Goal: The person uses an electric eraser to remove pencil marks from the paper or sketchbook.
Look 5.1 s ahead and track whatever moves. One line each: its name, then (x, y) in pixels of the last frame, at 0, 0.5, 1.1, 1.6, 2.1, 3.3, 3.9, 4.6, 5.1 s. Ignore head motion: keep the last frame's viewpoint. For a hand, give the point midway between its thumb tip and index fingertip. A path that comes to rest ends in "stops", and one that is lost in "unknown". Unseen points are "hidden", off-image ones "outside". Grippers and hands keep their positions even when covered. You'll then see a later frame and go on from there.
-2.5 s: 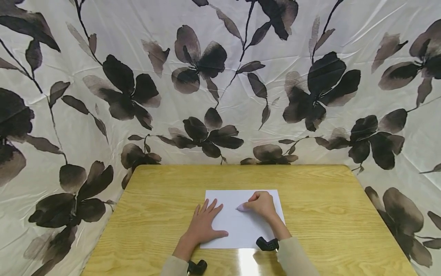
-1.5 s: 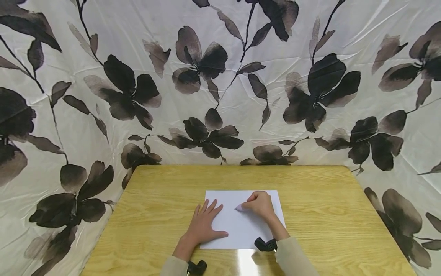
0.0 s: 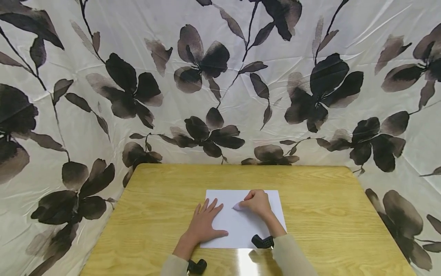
white electric eraser: (238, 206) (237, 206) (237, 206) (236, 206) (240, 206) (240, 206) (241, 207) (260, 204) (271, 214)
right hand: (236, 203) (234, 202) (234, 202) (234, 201) (237, 202) (237, 202) (240, 202) (259, 201) (268, 211)

